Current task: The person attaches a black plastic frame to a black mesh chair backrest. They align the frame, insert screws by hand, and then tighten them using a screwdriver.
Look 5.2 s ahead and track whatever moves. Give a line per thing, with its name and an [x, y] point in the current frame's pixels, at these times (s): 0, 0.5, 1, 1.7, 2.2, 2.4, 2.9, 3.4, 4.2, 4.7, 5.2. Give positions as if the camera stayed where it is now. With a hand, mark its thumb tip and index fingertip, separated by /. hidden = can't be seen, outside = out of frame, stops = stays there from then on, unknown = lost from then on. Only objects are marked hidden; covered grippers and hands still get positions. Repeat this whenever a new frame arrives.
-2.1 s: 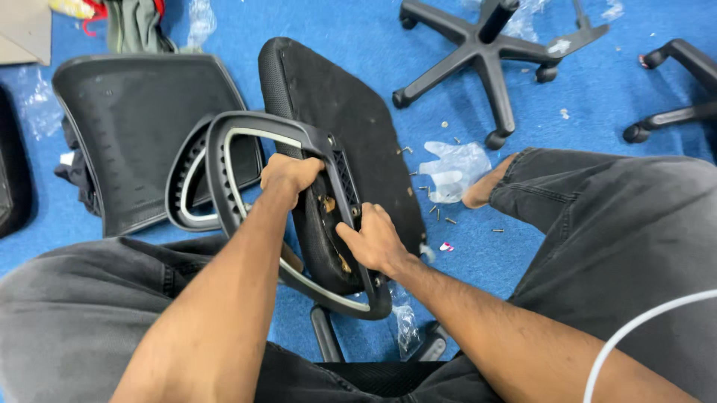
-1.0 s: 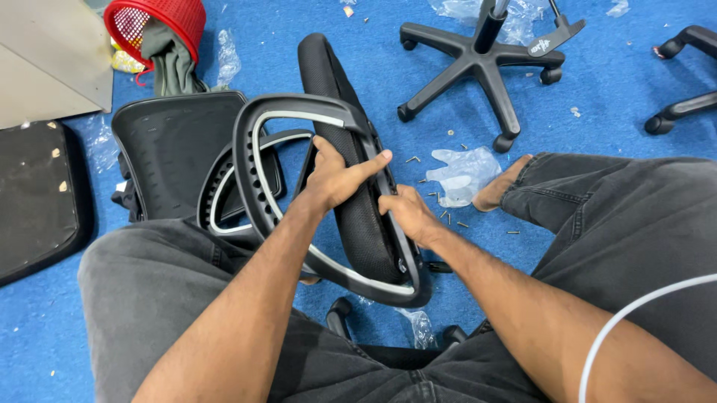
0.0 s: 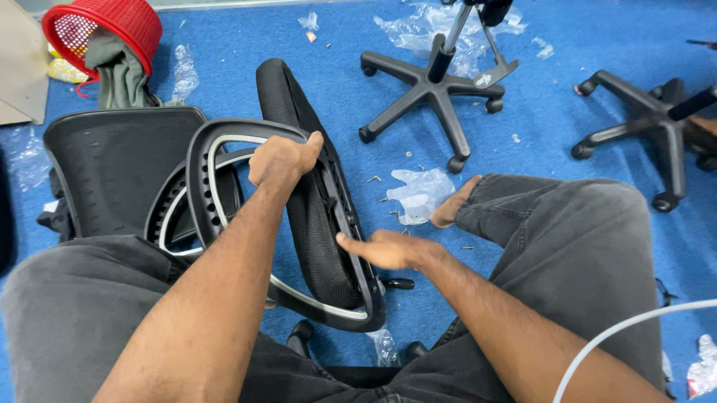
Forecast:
black plastic armrest frame with silver trim: [205, 190] [211, 182] [202, 173] [210, 187] [188, 192] [178, 191] [170, 189] [166, 171] [193, 210] [173, 218] [177, 218]
black mesh-covered chair cushion: [311, 185] [319, 181] [320, 178] [316, 190] [313, 170] [318, 176] [318, 173] [319, 175] [325, 233] [321, 235] [317, 234]
small silver screw: hidden hidden hidden hidden hidden hidden hidden [327, 212] [292, 186] [298, 189] [290, 202]
left hand: [319, 136]/[281, 154] [328, 124]/[250, 98] [342, 141]/[261, 91] [357, 165]/[274, 156] [334, 190]/[271, 166] [330, 194]/[267, 172] [324, 193]/[258, 171] [298, 194]/[254, 165] [297, 234]/[245, 182] [303, 237]/[244, 166] [290, 238]/[252, 169]
right hand: [344, 235]/[374, 255] [354, 244]/[362, 247] [358, 222]/[379, 266] [342, 239]/[353, 255] [328, 235]/[349, 242] [349, 215]/[347, 202] [336, 230]/[333, 225] [323, 221]/[316, 216] [295, 195]/[301, 189] [302, 191]/[307, 178] [297, 204]/[304, 187]

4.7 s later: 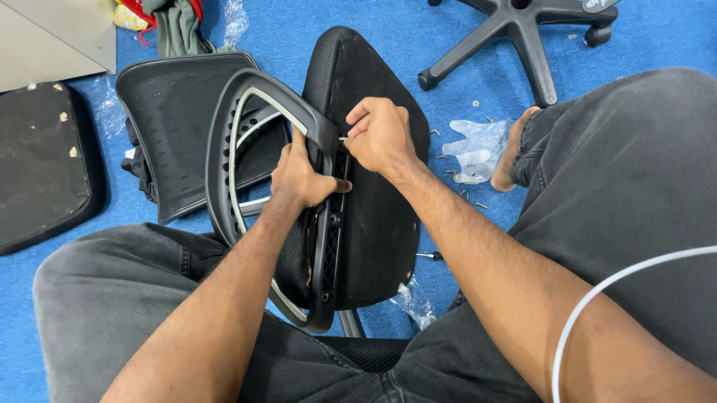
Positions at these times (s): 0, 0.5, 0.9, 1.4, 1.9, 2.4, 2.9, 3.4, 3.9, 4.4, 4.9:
black plastic armrest frame with silver trim: [221, 168] [224, 168] [233, 159] [218, 171] [222, 159] [216, 146] [240, 149] [234, 143] [236, 151] [233, 148] [219, 112]
black mesh-covered chair cushion: [367, 190] [363, 188] [362, 157] [368, 166] [374, 158] [371, 151] [383, 150] [383, 154] [381, 163] [379, 159] [343, 112]
small silver screw: [343, 139] [335, 153] [346, 177] [358, 202] hidden hidden hidden hidden hidden hidden hidden
left hand: [348, 191]/[288, 114] [334, 192]/[296, 117] [328, 185]/[289, 111] [348, 178]/[317, 134] [356, 164]/[298, 97] [355, 130]/[276, 99] [374, 152]/[318, 118] [376, 138]/[303, 113] [376, 152]/[312, 130] [368, 168]/[321, 153] [364, 134]/[300, 110]
right hand: [347, 142]/[353, 127] [341, 156]/[350, 137] [348, 176]/[344, 180] [352, 192]/[351, 203] [346, 191]/[367, 231] [334, 219]/[361, 261] [346, 226]/[362, 274] [354, 213]/[363, 265] [345, 229]/[361, 259] [338, 225]/[351, 269] [337, 198]/[353, 238]

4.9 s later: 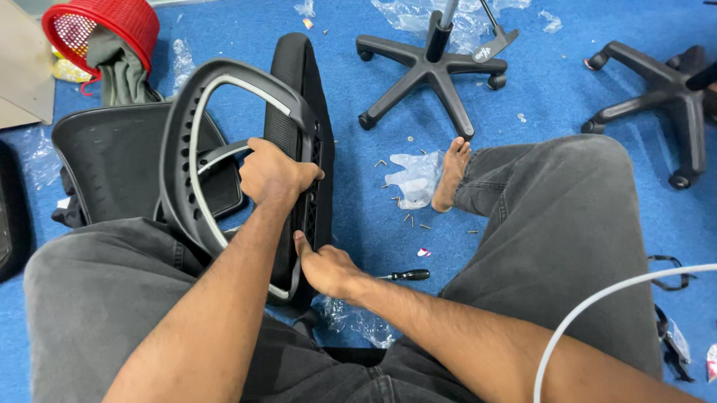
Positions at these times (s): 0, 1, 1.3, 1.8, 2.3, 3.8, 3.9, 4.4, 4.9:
black plastic armrest frame with silver trim: [181, 162] [179, 172] [180, 178] [167, 171] [191, 175] [207, 171] [206, 167] [211, 171] [208, 165]
black mesh-covered chair cushion: [300, 157] [296, 165] [298, 165] [298, 162] [308, 164] [317, 178] [317, 177] [322, 178] [320, 170]
left hand: [321, 175]/[261, 157] [333, 195]/[249, 161] [326, 211]/[257, 149] [327, 202]/[256, 152] [338, 206]/[269, 154] [339, 243]/[294, 217] [342, 239]/[297, 223] [343, 234]/[301, 235] [347, 227]/[309, 232]
right hand: [300, 235]/[318, 273] [306, 235]/[317, 280] [307, 234]/[327, 279] [305, 229]/[323, 264] [327, 216]/[333, 244] [344, 213]/[349, 245] [345, 212]/[350, 246] [349, 205]/[357, 236] [348, 212]/[351, 237]

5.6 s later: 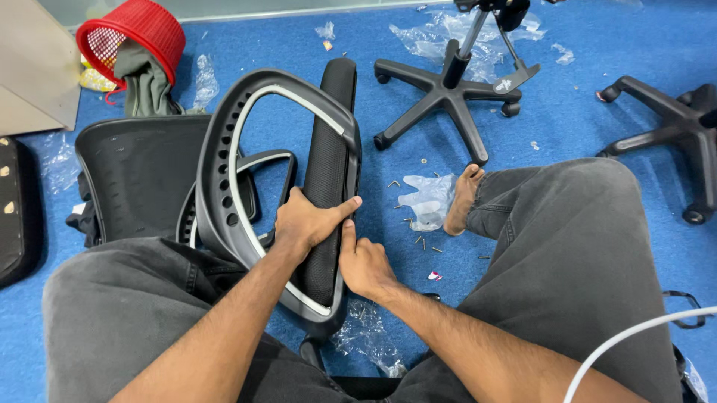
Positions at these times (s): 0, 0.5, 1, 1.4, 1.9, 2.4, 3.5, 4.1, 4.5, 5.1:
black plastic armrest frame with silver trim: [220, 177] [211, 182] [214, 184] [213, 185] [225, 191] [222, 187] [202, 189] [190, 179] [190, 177] [200, 186]
black mesh-covered chair cushion: [328, 179] [322, 179] [320, 182] [326, 174] [335, 177] [334, 177] [318, 178] [321, 184] [325, 193] [338, 199]
small silver screw: hidden hidden hidden hidden hidden hidden hidden hidden [361, 207] [346, 164]
left hand: [358, 206]/[304, 204] [359, 208]/[289, 193] [344, 195]/[307, 193] [357, 216]/[292, 175] [371, 201]/[305, 183] [373, 216]/[304, 169] [341, 198]/[288, 181] [334, 200]/[286, 186] [346, 210]/[296, 197] [325, 223]/[272, 201]
right hand: [347, 226]/[349, 244] [341, 228]/[344, 258] [340, 229]/[340, 266] [344, 227]/[347, 252] [356, 222]/[349, 256] [352, 223]/[350, 252] [319, 245]/[328, 280] [316, 250]/[339, 271] [365, 204]/[358, 196] [353, 153]/[349, 158]

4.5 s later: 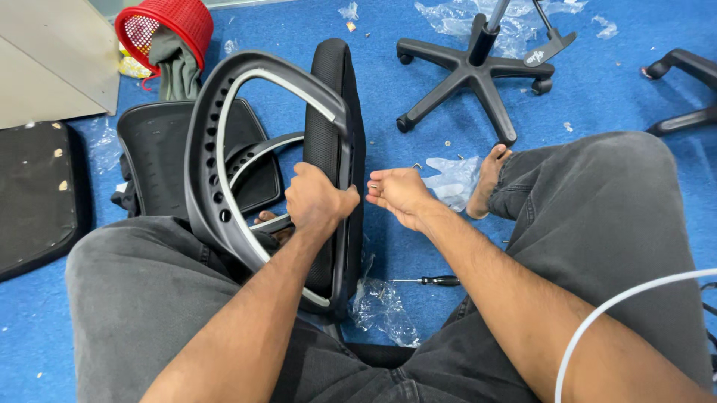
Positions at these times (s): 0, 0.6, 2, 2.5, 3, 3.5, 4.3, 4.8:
black plastic armrest frame with silver trim: [206, 162] [216, 170] [253, 169] [258, 166] [261, 167] [263, 169] [260, 165] [270, 150]
black mesh-covered chair cushion: [334, 174] [348, 179] [368, 169] [363, 164] [359, 177] [362, 177] [373, 178] [379, 168]
small silver screw: [373, 187] [355, 145] hidden hidden hidden hidden hidden hidden
left hand: [355, 190]/[306, 178] [336, 203]/[285, 184] [377, 194]/[325, 172] [379, 189]/[333, 170] [351, 155]/[330, 175] [380, 218]/[335, 205] [406, 256]/[349, 222] [419, 236]/[343, 206]
right hand: [377, 184]/[370, 177] [362, 133]/[358, 138] [382, 134]/[382, 132] [369, 136]/[388, 124] [375, 139]/[392, 128] [383, 137]/[396, 127] [398, 139]/[401, 134] [407, 137]/[397, 144]

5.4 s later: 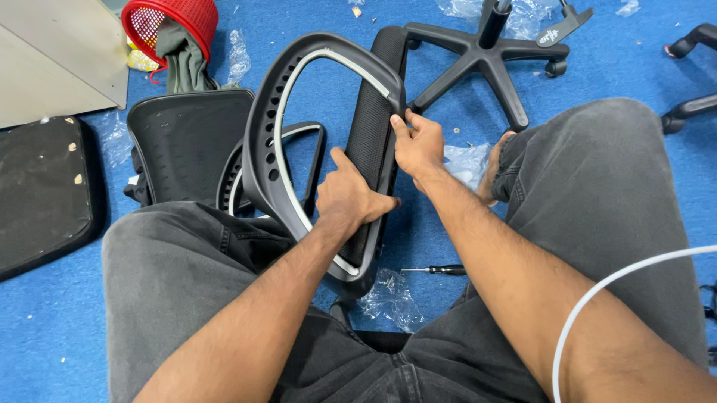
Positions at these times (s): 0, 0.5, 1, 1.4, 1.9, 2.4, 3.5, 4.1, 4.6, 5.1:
left hand: [396, 204]/[339, 161] [388, 196]/[346, 161] stops

